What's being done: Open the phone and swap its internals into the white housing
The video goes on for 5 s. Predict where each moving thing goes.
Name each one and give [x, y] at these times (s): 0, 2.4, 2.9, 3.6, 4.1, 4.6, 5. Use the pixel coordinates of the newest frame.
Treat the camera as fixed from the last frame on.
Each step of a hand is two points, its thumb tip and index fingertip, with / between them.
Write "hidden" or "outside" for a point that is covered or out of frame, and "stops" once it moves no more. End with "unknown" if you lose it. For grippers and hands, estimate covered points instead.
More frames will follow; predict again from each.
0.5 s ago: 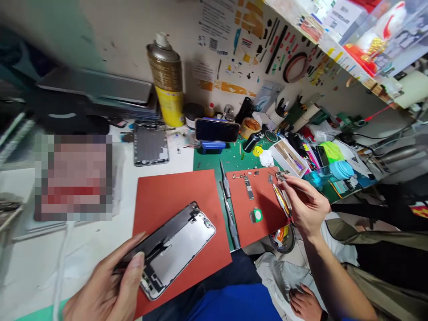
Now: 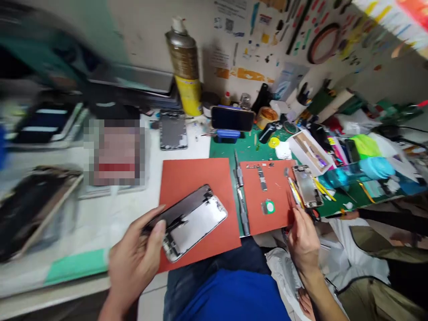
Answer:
gold phone housing: [307, 185] [308, 138] [299, 141] stops
black spudger stick: hidden hidden [307, 189] [282, 212] [232, 191] [226, 190] [225, 190]
right hand: [296, 225]/[293, 207] [302, 153]/[309, 149] [302, 179]/[303, 182] [274, 216]/[274, 209] [225, 191]/[230, 191] [219, 189]/[224, 191] [217, 189]/[222, 193]

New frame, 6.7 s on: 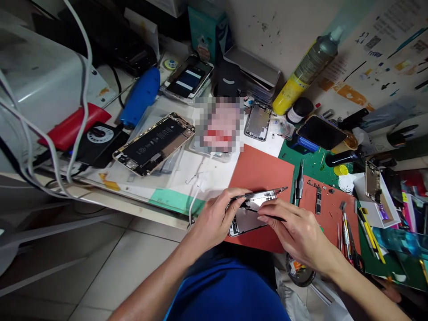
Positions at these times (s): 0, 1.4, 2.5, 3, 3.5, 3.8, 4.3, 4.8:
black phone screen assembly: [259, 194] [260, 196] [249, 189] [233, 182] [218, 200] [226, 203] [247, 205] [249, 207]
black spudger stick: [264, 213] [267, 214] [288, 231] [345, 229] [352, 223] [356, 224] stops
left hand: [241, 201]/[248, 194] [241, 200]/[247, 193] [230, 194]/[227, 187] [223, 189]/[217, 179] [202, 210]/[204, 186] [216, 207]/[218, 187] [236, 196]/[245, 191] [237, 202]/[246, 192]
right hand: [266, 218]/[254, 217] [269, 218]/[260, 218] [301, 261]/[292, 251] [347, 248]/[346, 234] [363, 235]/[356, 227] [355, 237]/[356, 231] [307, 245]/[304, 238] [309, 255]/[305, 248]

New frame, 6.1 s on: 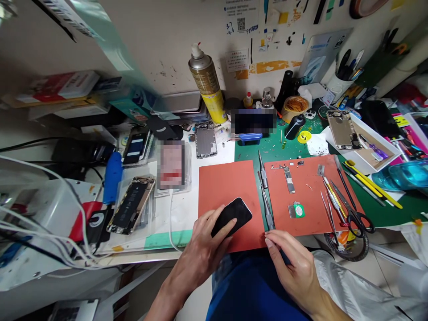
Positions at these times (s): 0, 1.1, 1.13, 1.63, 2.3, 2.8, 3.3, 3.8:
black phone screen assembly: [232, 218] hidden hidden hidden hidden hidden hidden [196, 235]
white phone housing: [233, 221] [226, 222] [225, 222] [221, 255] [210, 215] [216, 210] [210, 209] [200, 227]
left hand: [225, 236]/[237, 221] [212, 225]/[223, 206] [211, 225]/[223, 207] [211, 230]/[227, 221] [204, 216]/[192, 199] [216, 191]/[199, 184] [207, 193]/[195, 185] [196, 221]/[187, 201]
right hand: [272, 244]/[264, 240] [222, 259]/[237, 231] [225, 256]/[238, 229] [240, 228]/[206, 236] [226, 223]/[224, 203] [240, 232]/[240, 210] [294, 215]/[289, 212] [208, 232]/[208, 237]

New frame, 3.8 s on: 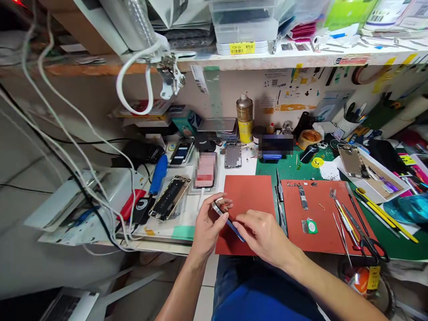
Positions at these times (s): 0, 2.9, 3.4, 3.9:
black phone screen assembly: [229, 222] hidden [349, 154] [349, 154]
white phone housing: [227, 220] [228, 231] stops
left hand: [226, 213]/[220, 197] [229, 247]/[214, 218] [226, 252]/[215, 224] [224, 250]/[213, 224]

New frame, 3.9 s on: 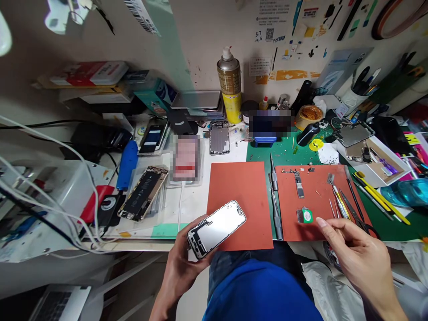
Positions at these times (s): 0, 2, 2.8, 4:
white phone housing: [217, 229] [220, 225] [221, 216] [220, 217]
left hand: [213, 247]/[199, 221] [224, 240]/[206, 209] [237, 217]/[208, 201] [189, 184]/[214, 188]
right hand: [320, 225]/[322, 229] outside [246, 232]/[234, 225] [255, 209]/[244, 207]

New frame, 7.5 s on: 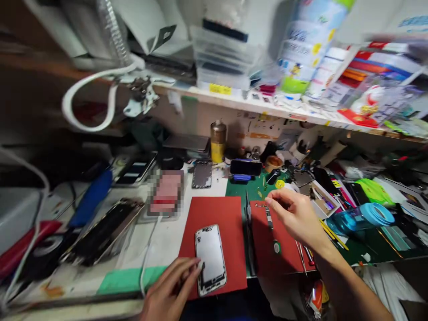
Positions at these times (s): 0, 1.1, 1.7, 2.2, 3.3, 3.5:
yellow tape strip: hidden [205, 244] [205, 235] [205, 233] stops
left hand: [199, 268]/[201, 262] [195, 246]/[198, 253] [196, 236]/[199, 242] [196, 232]/[198, 239] [196, 233]/[198, 234] [196, 234]/[198, 235]
right hand: [268, 197]/[268, 206] [211, 236]/[217, 250] [215, 222]/[215, 227] [213, 225]/[215, 236] stops

